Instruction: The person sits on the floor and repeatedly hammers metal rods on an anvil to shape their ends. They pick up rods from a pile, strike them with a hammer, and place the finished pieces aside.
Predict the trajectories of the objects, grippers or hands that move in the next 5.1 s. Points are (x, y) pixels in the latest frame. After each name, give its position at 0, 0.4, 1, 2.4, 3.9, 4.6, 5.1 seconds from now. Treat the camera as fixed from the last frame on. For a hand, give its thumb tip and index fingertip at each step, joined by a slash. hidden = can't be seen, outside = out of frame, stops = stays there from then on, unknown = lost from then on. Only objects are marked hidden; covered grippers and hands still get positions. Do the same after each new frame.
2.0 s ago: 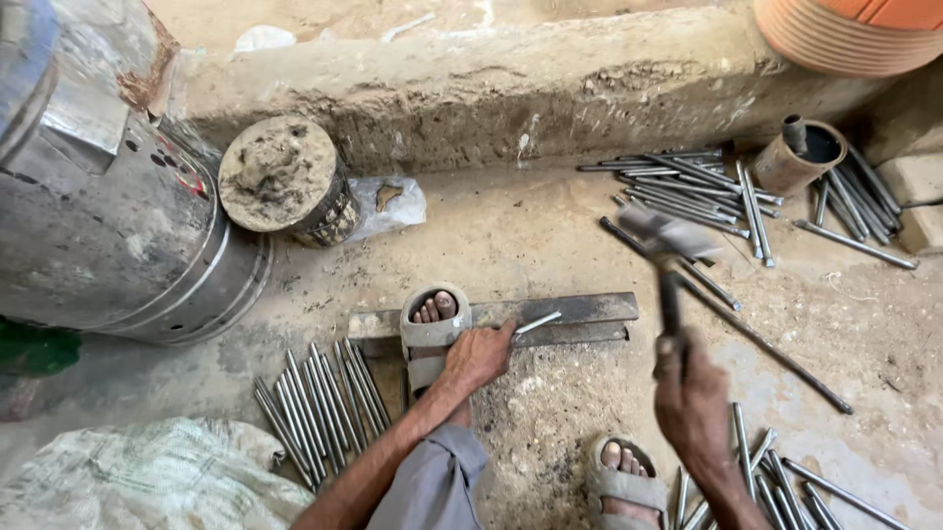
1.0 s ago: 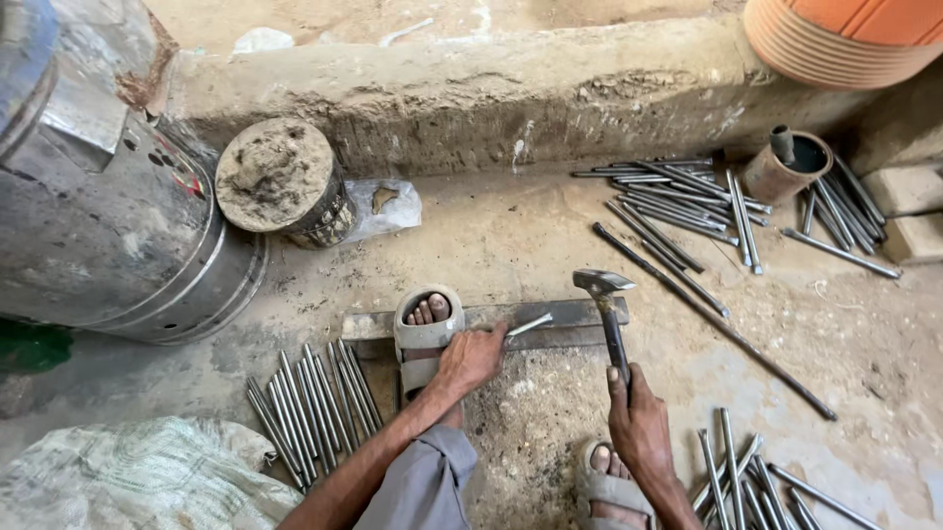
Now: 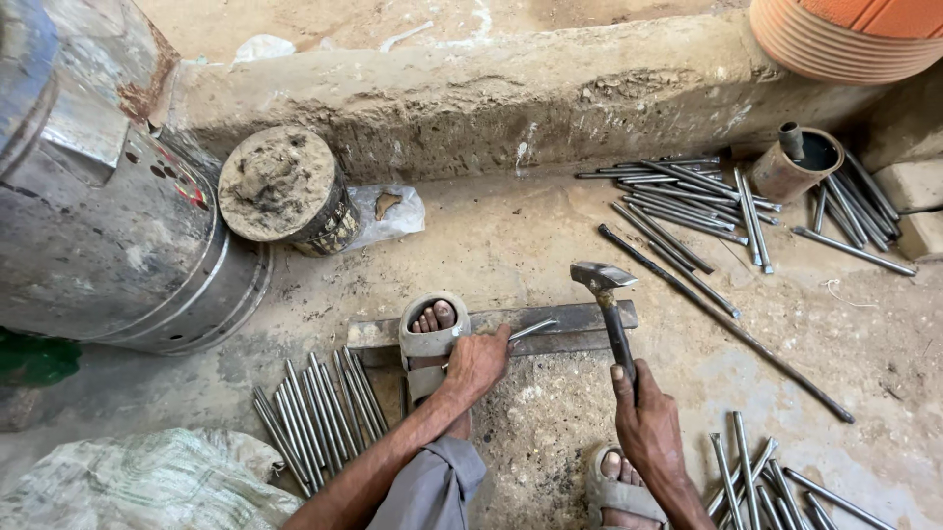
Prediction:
hammer with dark handle: (614, 327) (592, 338) (612, 308) (585, 340) (574, 352) (575, 349) (572, 370)
steel rod with flattened tip: (510, 339) (506, 337) (505, 338) (496, 340) (487, 346) stops
right hand: (620, 380)/(624, 379) (603, 372)/(612, 377) (624, 351)/(621, 357) (590, 370)/(601, 375) (585, 386)/(595, 390) (585, 374)/(596, 378) (584, 388)/(595, 391)

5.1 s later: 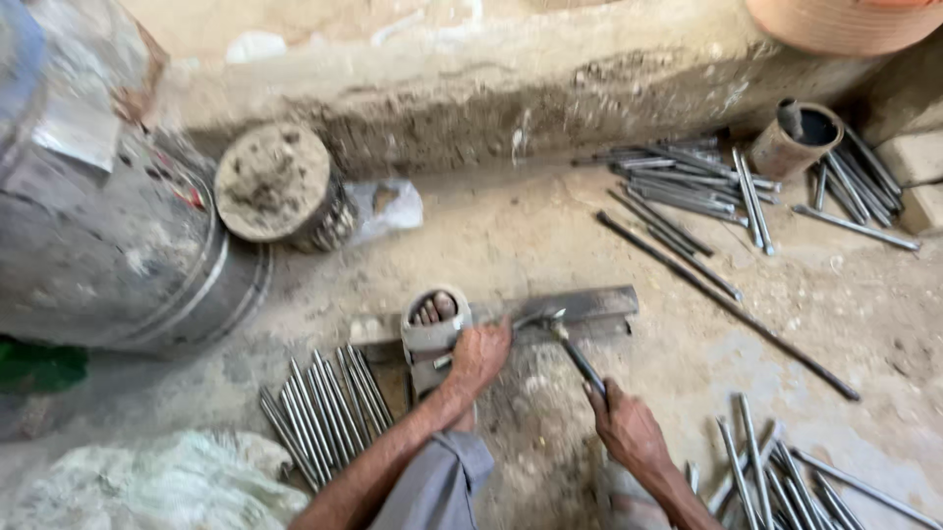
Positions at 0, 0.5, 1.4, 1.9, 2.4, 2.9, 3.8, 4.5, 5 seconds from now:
hammer with dark handle: (576, 356) (584, 341) (587, 352) (589, 350) (590, 352) (590, 352) (593, 352) (602, 356) (601, 354)
steel rod with flattened tip: (492, 337) (490, 337) (490, 351) (489, 351) (471, 356) (470, 353) (483, 343) (515, 337) (523, 350)
left hand: (500, 329)/(498, 325) (499, 327)/(498, 325) (515, 341)/(502, 341) (515, 348)/(500, 347) (480, 353)/(471, 355) (476, 356)/(470, 358) (509, 341)/(497, 329) (536, 330)/(529, 324) (528, 347)/(526, 359)
right hand: (588, 374)/(599, 376) (596, 361)/(603, 369) (594, 383)/(605, 382) (597, 382)/(606, 384) (597, 381)/(601, 388) (597, 380)/(599, 388) (597, 379)/(595, 403) (606, 385)/(598, 412) (606, 388)/(596, 410)

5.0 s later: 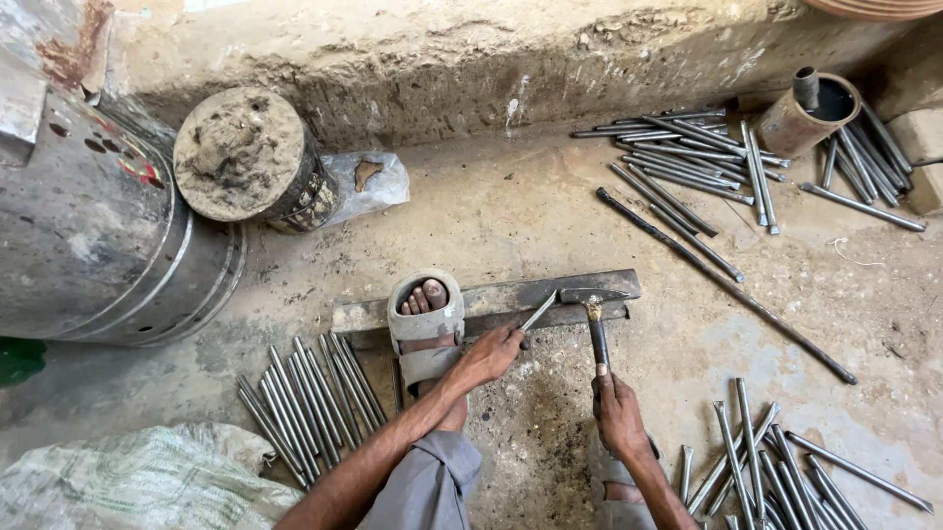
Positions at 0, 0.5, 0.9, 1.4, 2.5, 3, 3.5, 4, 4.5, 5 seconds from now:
hammer with dark handle: (598, 337) (634, 336) (595, 337) (635, 347) (602, 328) (591, 335) (605, 362) (602, 350) (637, 345) (649, 335)
left hand: (523, 332)/(521, 343) (522, 332)/(524, 353) (523, 323)/(522, 350) (523, 325)/(522, 350) (521, 321)/(515, 346) (524, 321)/(516, 341) (532, 336)/(516, 314) stops
right hand: (603, 372)/(592, 394) (638, 376)/(633, 381) (608, 369)/(614, 373) (626, 369)/(623, 374) (614, 370)/(615, 374) (604, 376)/(603, 382) (617, 400)/(615, 404) (615, 385)/(618, 389) (636, 380)/(632, 382) (642, 373)/(635, 377)

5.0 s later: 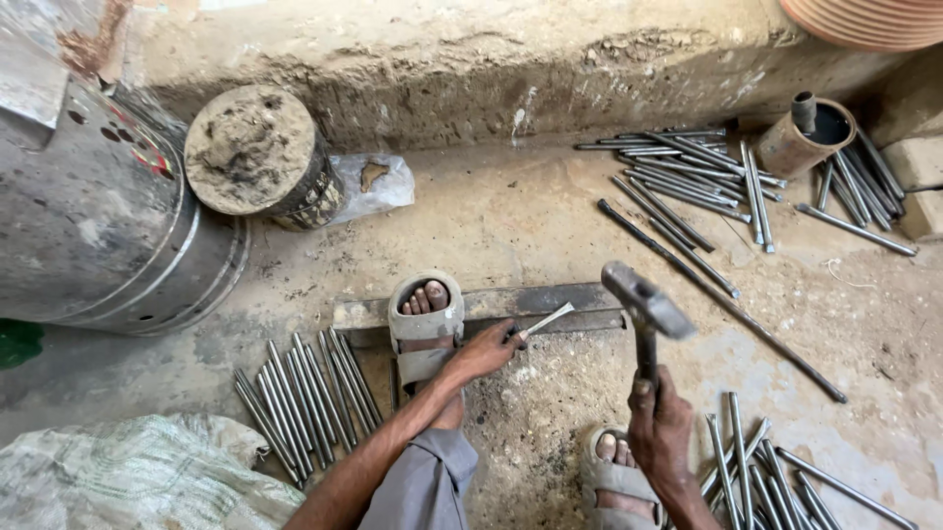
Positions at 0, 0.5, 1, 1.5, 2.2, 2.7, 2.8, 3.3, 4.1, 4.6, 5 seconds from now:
hammer with dark handle: (647, 346) (627, 359) (594, 354) (629, 426) (605, 443) (608, 437) (607, 437) (609, 438) (597, 442) stops
steel rod with flattened tip: (520, 336) (521, 335) (517, 337) (519, 335) (558, 339) (549, 333) (549, 333) (548, 331) (714, 440) (798, 434) (798, 434)
left hand: (525, 334)/(512, 319) (523, 334)/(512, 318) (522, 333)/(511, 318) (520, 337)/(510, 326) (537, 340)/(529, 365) (530, 340)/(529, 331) (529, 340)/(528, 327) (535, 338)/(525, 326) (672, 448)/(666, 435) (652, 393)/(645, 393) (579, 337)/(576, 343)
right hand: (638, 383)/(632, 388) (626, 390)/(621, 397) (607, 388)/(609, 390) (633, 459)/(645, 452) (613, 472)/(626, 476) (614, 464)/(624, 480) (614, 464)/(624, 479) (614, 466)/(625, 485) (606, 475)/(620, 489) (608, 475)/(623, 480) (606, 467)/(624, 486)

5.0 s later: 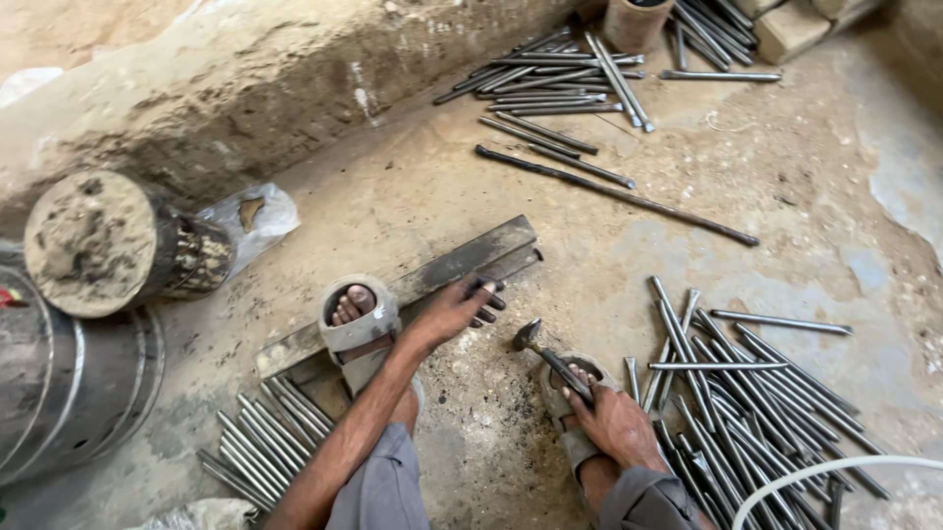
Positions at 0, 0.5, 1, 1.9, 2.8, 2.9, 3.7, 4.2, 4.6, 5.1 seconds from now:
hammer with dark handle: (561, 370) (564, 365) (565, 353) (561, 349) (559, 350) (556, 349) (560, 351) (561, 351) (562, 347) (556, 357)
plain steel rod: hidden hidden hidden hidden (249, 338) (259, 318) (393, 310) (394, 314) (410, 298) (438, 305)
left hand: (494, 286)/(499, 291) (478, 295)/(471, 291) (252, 442)/(239, 442) (286, 488)/(265, 518) (303, 393)/(300, 365) (312, 380)/(298, 351) (393, 369)/(402, 348) (391, 397)/(402, 363) (404, 372)/(388, 331) (415, 347)/(407, 325)
right hand: (569, 392)/(596, 400) (570, 389)/(596, 394) (574, 379)/(598, 383) (562, 371)/(591, 374) (553, 373)/(586, 371) (549, 374)/(583, 370) (560, 372)/(586, 382) (561, 373)/(586, 383) (565, 372)/(590, 382) (567, 380)/(591, 389)

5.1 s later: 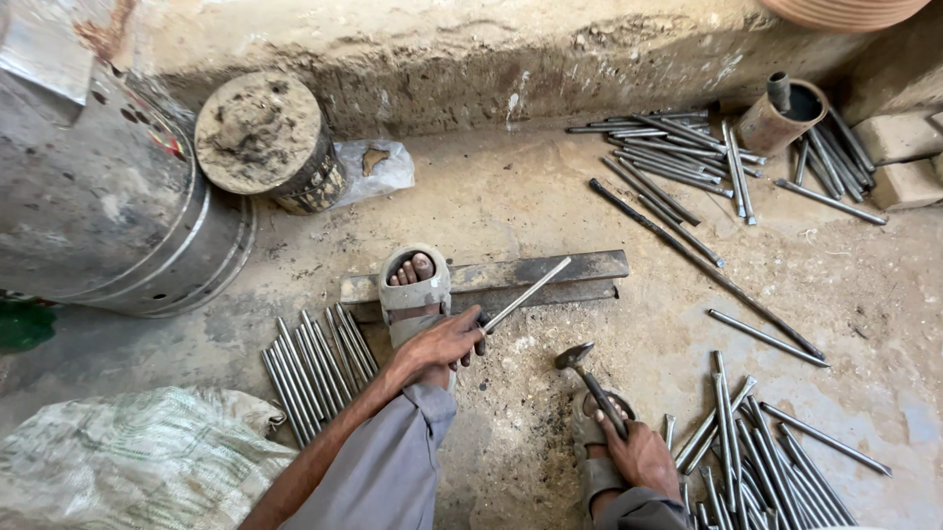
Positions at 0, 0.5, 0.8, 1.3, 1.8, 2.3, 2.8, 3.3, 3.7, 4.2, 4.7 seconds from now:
hammer with dark handle: (598, 395) (598, 398) (601, 398) (604, 402) (582, 318) (580, 313) (584, 327) (595, 323) (591, 321) (656, 313) (646, 324)
plain steel rod: (516, 303) (514, 302) (507, 293) (508, 301) (504, 300) (495, 299) (504, 296) (503, 295) (501, 294) stops
right hand: (605, 419)/(621, 439) (609, 425)/(621, 455) (610, 426)/(623, 454) (615, 434)/(621, 449) (588, 356)/(596, 362) (584, 346)/(594, 350) (575, 360)/(579, 372) (581, 354)/(583, 369) (590, 359)/(589, 376) (646, 346)/(636, 366) (638, 360)/(629, 378)

